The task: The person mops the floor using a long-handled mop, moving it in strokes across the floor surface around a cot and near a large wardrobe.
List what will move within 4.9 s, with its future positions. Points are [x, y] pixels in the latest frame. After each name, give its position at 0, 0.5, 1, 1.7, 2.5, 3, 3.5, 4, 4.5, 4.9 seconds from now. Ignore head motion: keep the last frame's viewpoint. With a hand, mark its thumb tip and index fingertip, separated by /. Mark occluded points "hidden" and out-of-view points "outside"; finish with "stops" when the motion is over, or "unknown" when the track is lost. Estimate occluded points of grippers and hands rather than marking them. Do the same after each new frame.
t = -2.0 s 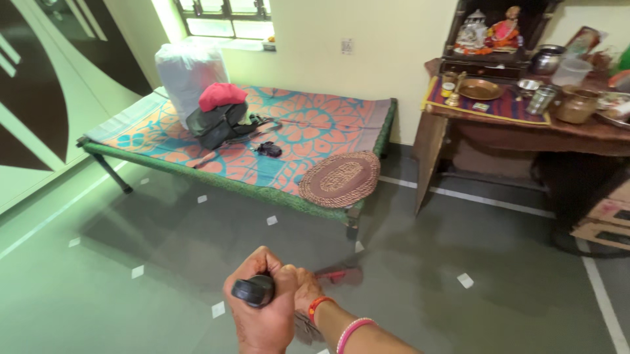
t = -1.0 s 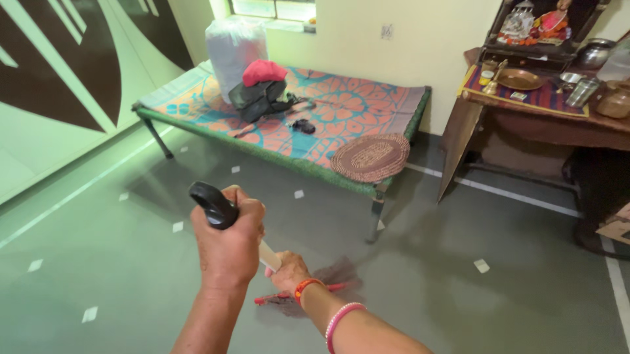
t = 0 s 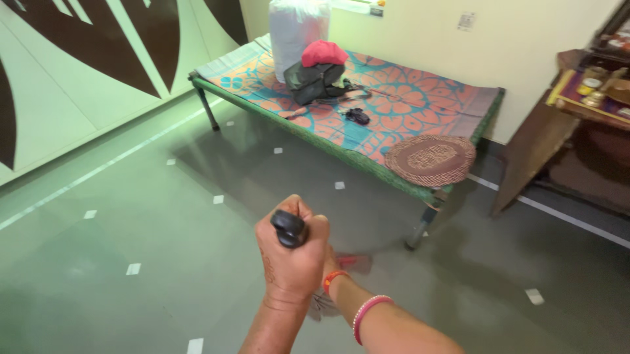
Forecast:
long-handled mop with grey cloth head: [310, 258] [281, 227] [238, 268] [129, 353] [119, 290] [122, 240] [107, 242] [37, 317] [7, 327] outside
left hand: [315, 218]/[303, 233] [280, 196]/[270, 209] [211, 252]/[198, 270] outside [60, 273]/[54, 291] [86, 213]/[81, 230] [45, 206]/[40, 222] outside outside outside
right hand: [294, 236]/[290, 241] [275, 217]/[271, 222] [234, 264]/[240, 267] [170, 332]/[166, 334] [131, 278]/[136, 278] [133, 235]/[134, 237] [116, 245]/[119, 244] [72, 315]/[90, 310] [57, 319]/[62, 319] [49, 275]/[52, 282]

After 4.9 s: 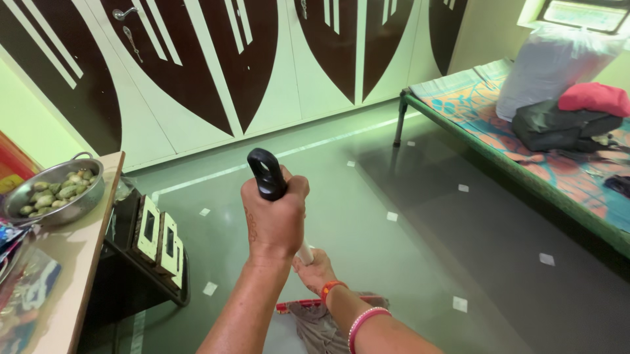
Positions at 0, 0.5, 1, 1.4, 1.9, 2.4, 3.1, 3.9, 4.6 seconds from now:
long-handled mop with grey cloth head: [305, 254] [283, 234] [260, 244] [213, 294] [195, 321] [196, 268] [182, 264] outside outside
left hand: [299, 184]/[290, 206] [270, 170]/[265, 185] [238, 165]/[227, 186] [170, 223]/[161, 248] [146, 280]/[140, 304] [158, 219]/[154, 235] [135, 213]/[132, 232] outside outside
right hand: [296, 259]/[296, 267] [277, 245]/[277, 249] [248, 266]/[264, 265] [203, 299]/[221, 303] [189, 314]/[192, 314] [190, 273]/[191, 271] [179, 270]/[182, 270] outside outside

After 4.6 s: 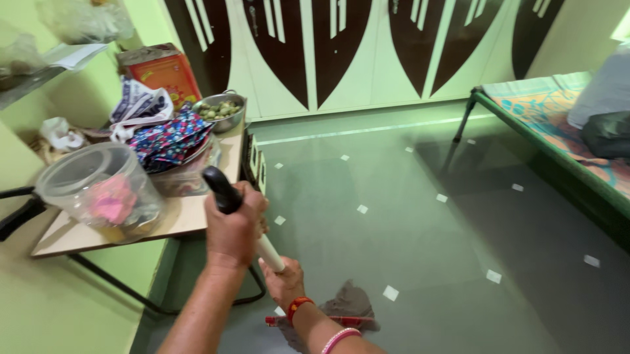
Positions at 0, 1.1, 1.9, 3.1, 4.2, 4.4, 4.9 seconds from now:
long-handled mop with grey cloth head: [271, 256] [157, 253] [175, 260] [92, 266] [45, 312] [28, 321] outside
left hand: [258, 192]/[260, 211] [113, 193]/[107, 211] [141, 183]/[139, 199] [25, 199]/[20, 216] outside outside outside
right hand: [262, 260]/[266, 274] [167, 261]/[172, 270] [173, 271]/[186, 278] [109, 278]/[117, 285] [65, 321]/[87, 332] [54, 327]/[70, 338] [30, 306]/[41, 314]

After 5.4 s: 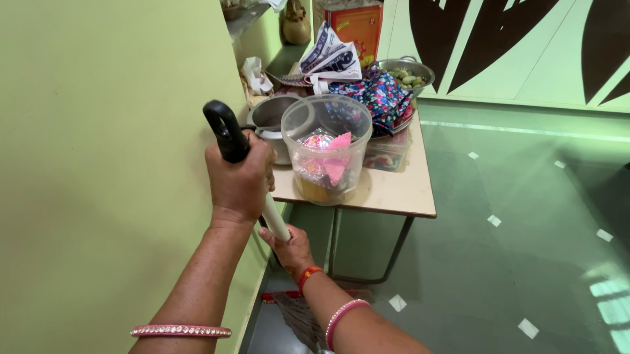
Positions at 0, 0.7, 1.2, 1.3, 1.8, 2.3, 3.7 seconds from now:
long-handled mop with grey cloth head: [276, 222] [337, 252] [465, 258] [493, 259] [579, 263] [570, 250] outside
left hand: [266, 144]/[266, 161] [353, 174]/[348, 193] [546, 189]/[538, 204] [584, 191]/[577, 204] outside outside outside
right hand: [262, 230]/[270, 242] [309, 263]/[322, 275] [414, 260]/[423, 272] [440, 258]/[441, 265] [530, 250]/[524, 238] [510, 248]/[513, 260] outside

